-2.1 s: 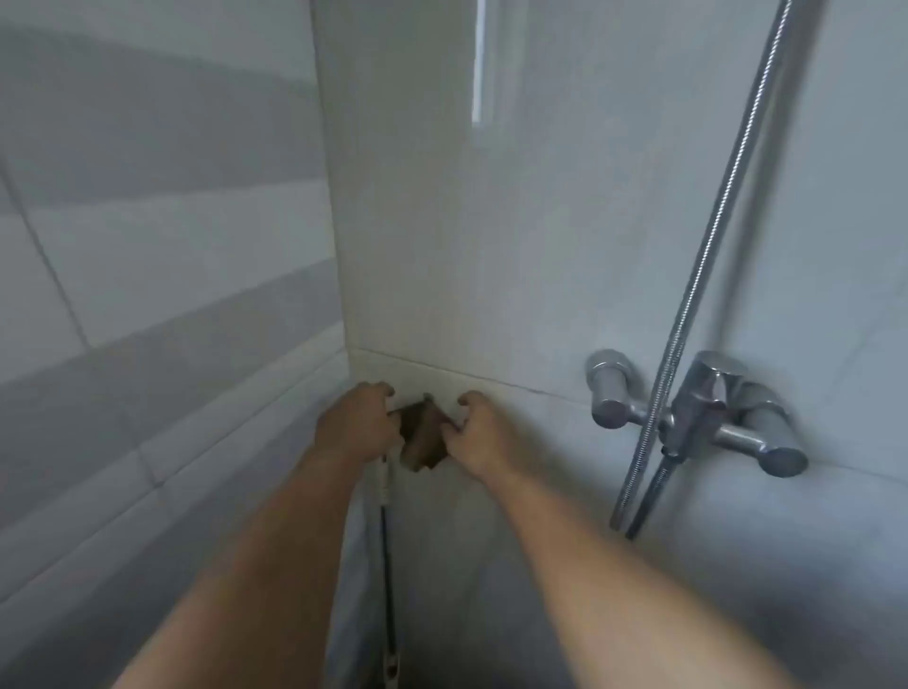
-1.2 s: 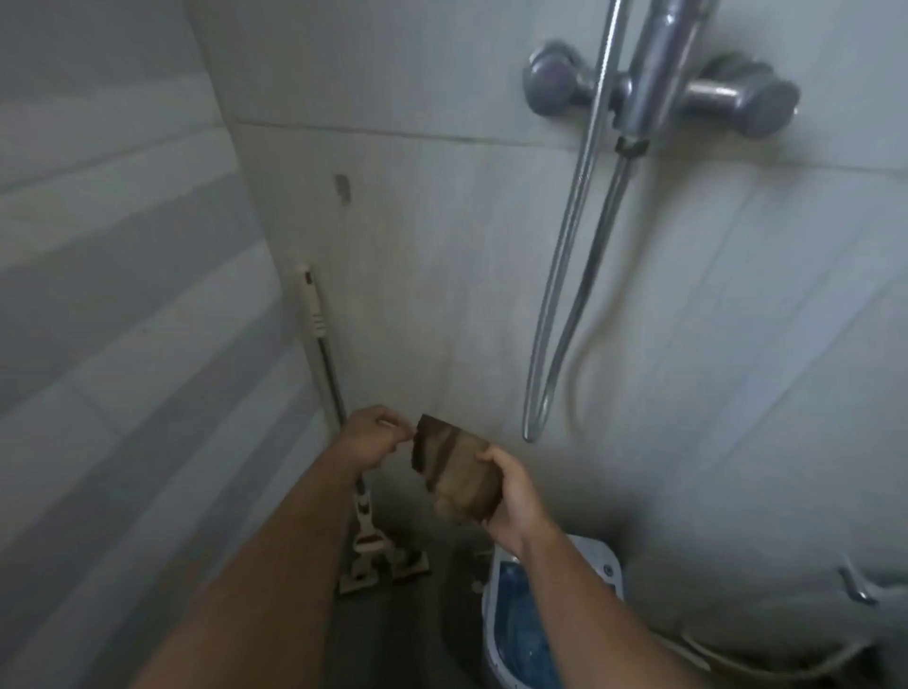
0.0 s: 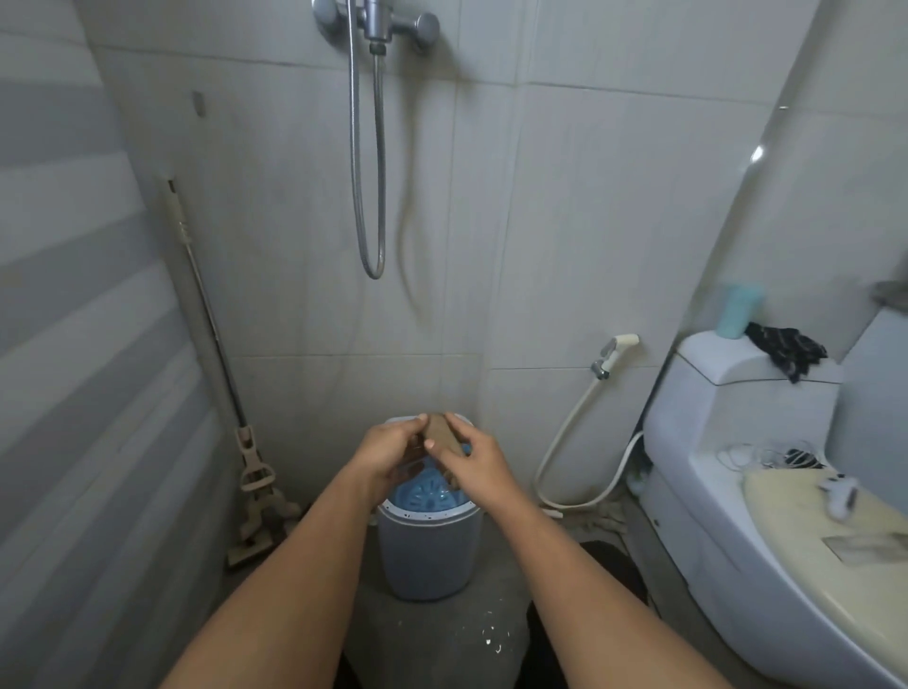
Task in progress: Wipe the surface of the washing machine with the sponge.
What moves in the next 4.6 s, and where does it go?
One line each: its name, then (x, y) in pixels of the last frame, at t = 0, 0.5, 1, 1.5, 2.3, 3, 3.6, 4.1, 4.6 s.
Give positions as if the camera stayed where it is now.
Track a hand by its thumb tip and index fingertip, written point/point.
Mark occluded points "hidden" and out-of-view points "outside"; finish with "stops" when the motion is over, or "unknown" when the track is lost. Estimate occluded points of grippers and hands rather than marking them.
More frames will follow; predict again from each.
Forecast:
brown sponge cloth: (441, 435) (441, 480) (383, 449) (386, 421) (381, 431) (381, 426) (376, 432) (372, 454) (380, 416)
left hand: (429, 420)/(436, 427) (391, 447)/(395, 464) (353, 488)/(358, 494) (366, 473)/(371, 471) (370, 479)/(374, 467) (372, 480)/(374, 472) stops
right hand: (426, 442)/(442, 414) (434, 477)/(432, 472) (380, 450)/(385, 447) (385, 424)/(389, 419) (383, 436)/(384, 428) (382, 426)/(384, 422) (377, 435)/(370, 433) (375, 453)/(370, 450) (380, 417)/(378, 416)

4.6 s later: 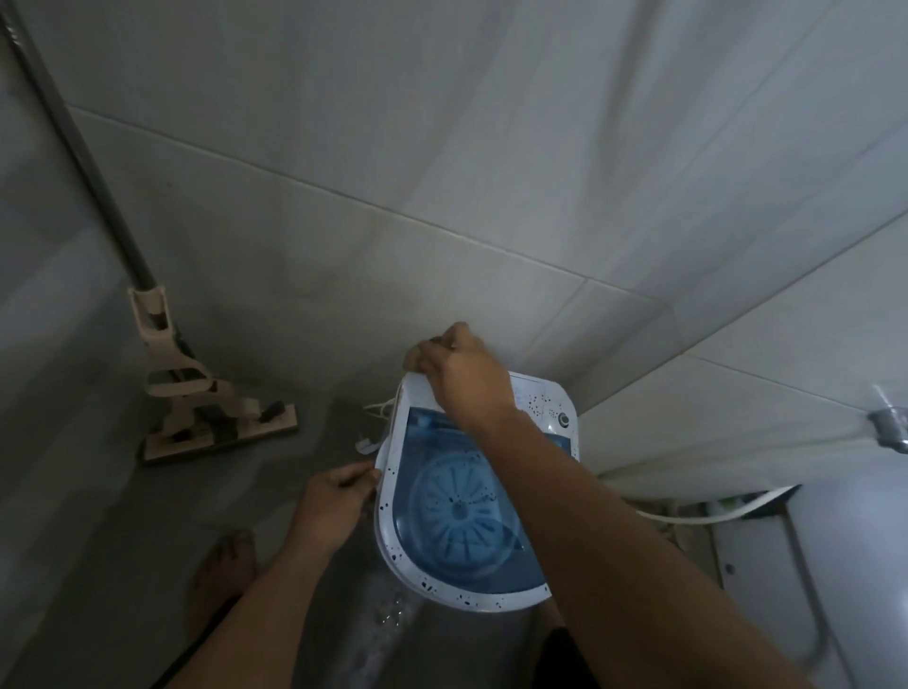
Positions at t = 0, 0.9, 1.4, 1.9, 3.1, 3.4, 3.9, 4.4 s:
brown sponge cloth: (423, 355) (431, 350) (431, 360) (455, 377) (434, 386) (435, 386) (444, 373) (435, 380)
right hand: (423, 360)/(419, 352) (432, 352)/(428, 338) (435, 350)/(433, 353) (445, 363)/(447, 376) (424, 398)/(449, 370) (434, 389)/(449, 375) (448, 374)/(442, 359) (432, 392)/(452, 363)

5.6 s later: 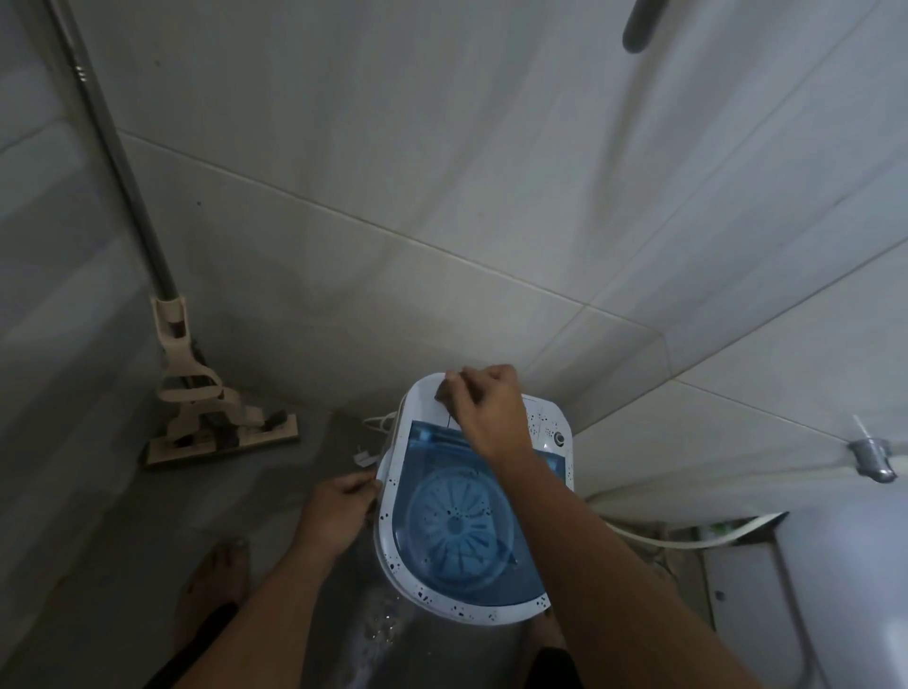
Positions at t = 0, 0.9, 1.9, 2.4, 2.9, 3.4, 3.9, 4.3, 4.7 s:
brown sponge cloth: (451, 393) (443, 422) (537, 419) (548, 414) (554, 417) (560, 431) (565, 432) (574, 486) (568, 481)
right hand: (452, 375)/(450, 385) (446, 436)/(435, 424) (541, 428)/(534, 421) (556, 416)/(545, 410) (560, 423)/(552, 411) (567, 429)/(553, 424) (573, 434)/(564, 418) (574, 488)/(575, 468) (570, 484)/(574, 469)

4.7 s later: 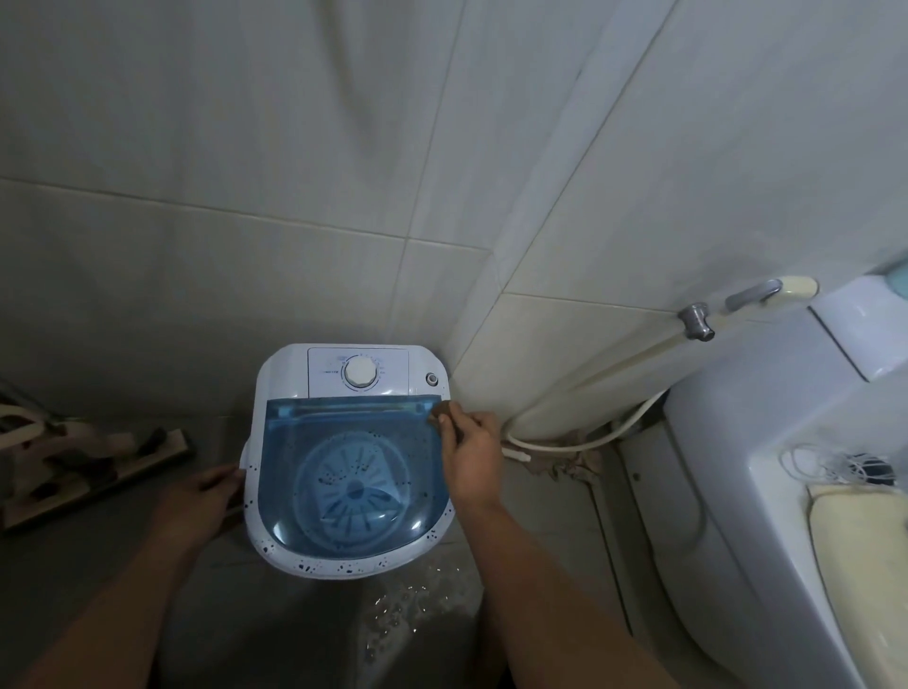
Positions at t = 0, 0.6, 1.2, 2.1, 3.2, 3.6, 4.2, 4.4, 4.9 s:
brown sponge cloth: (444, 416) (444, 407) (453, 415) (443, 518) (359, 564) (266, 538) (260, 442) (258, 378) (262, 386)
left hand: (245, 476)/(249, 468) (245, 475)/(248, 469) (246, 471)/(244, 460) (246, 476)/(247, 463) (240, 471)/(246, 445) stops
right hand: (445, 419)/(450, 403) (445, 410)/(450, 395) (456, 414)/(460, 401) (442, 526)/(452, 500) (362, 581)/(361, 546) (265, 559)/(260, 525) (265, 445)/(263, 421) (260, 380)/(258, 371) (264, 384)/(258, 372)

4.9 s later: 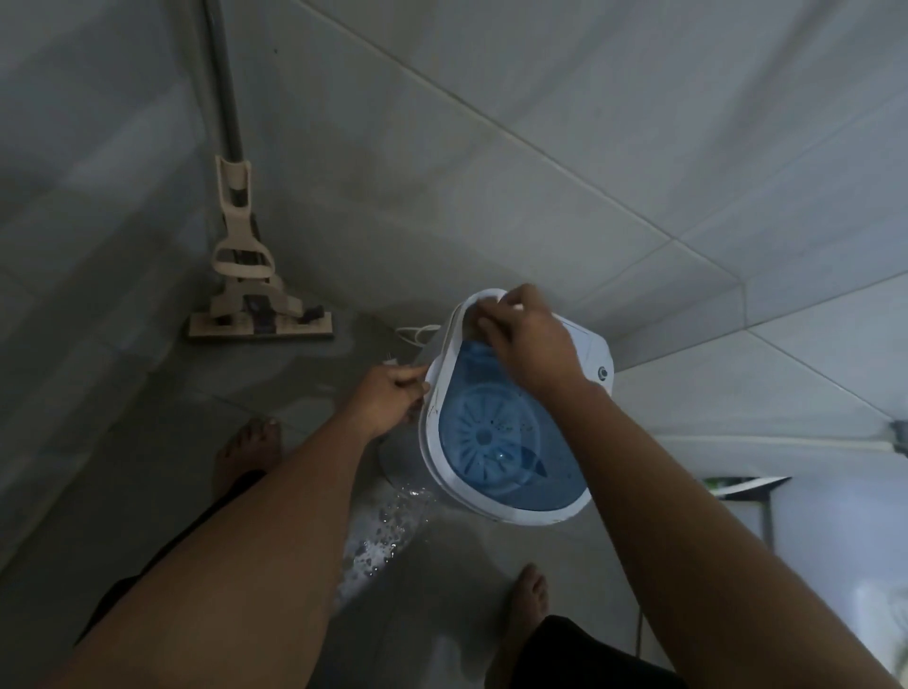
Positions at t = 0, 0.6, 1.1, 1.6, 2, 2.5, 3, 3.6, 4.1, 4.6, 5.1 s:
brown sponge cloth: (480, 320) (459, 346) (434, 447) (430, 379) (491, 405) (545, 408) (520, 389) (507, 348) (582, 429) (538, 452) (529, 488)
right hand: (485, 319)/(479, 305) (465, 350)/(456, 333) (436, 462)/(429, 434) (440, 385)/(435, 365) (497, 416)/(486, 392) (552, 415)/(549, 391) (526, 396)/(518, 374) (517, 353)/(517, 335) (588, 435)/(593, 419) (551, 466)/(553, 437) (538, 504)/(540, 471)

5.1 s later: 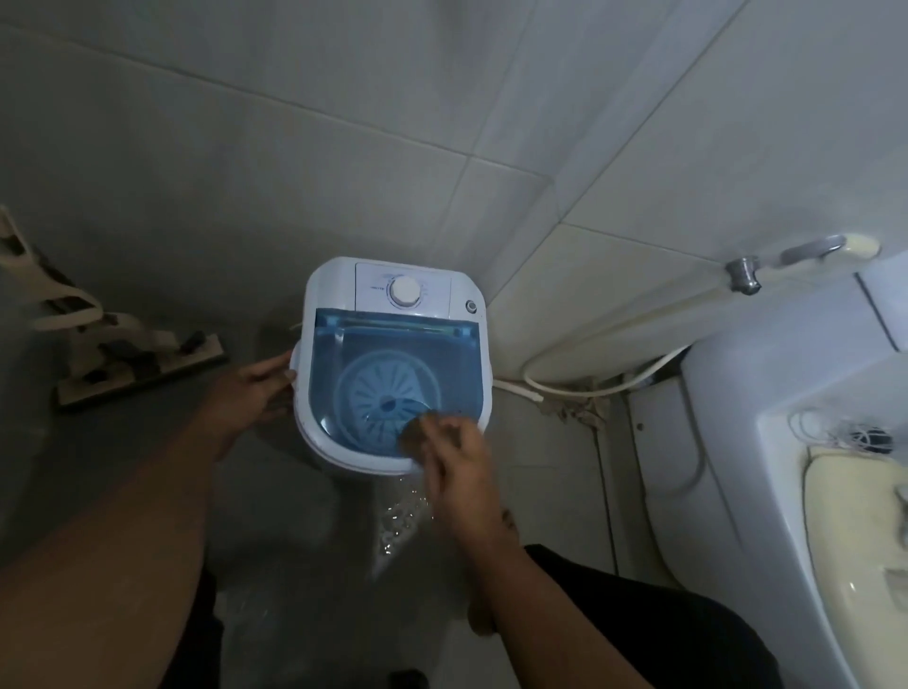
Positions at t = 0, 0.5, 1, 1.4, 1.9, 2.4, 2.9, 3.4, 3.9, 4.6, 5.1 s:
brown sponge cloth: (416, 435) (469, 399) (350, 425) (375, 370) (343, 367) (329, 377) (301, 408) (278, 399) (297, 444) (296, 418) (421, 368)
right hand: (426, 446)/(423, 416) (475, 408)/(476, 384) (351, 445)/(349, 412) (363, 377)/(376, 351) (344, 376)/(345, 357) (331, 390)/(326, 367) (300, 420)/(297, 400) (290, 413)/(283, 400) (297, 457)/(291, 448) (300, 435)/(288, 421) (420, 373)/(416, 356)

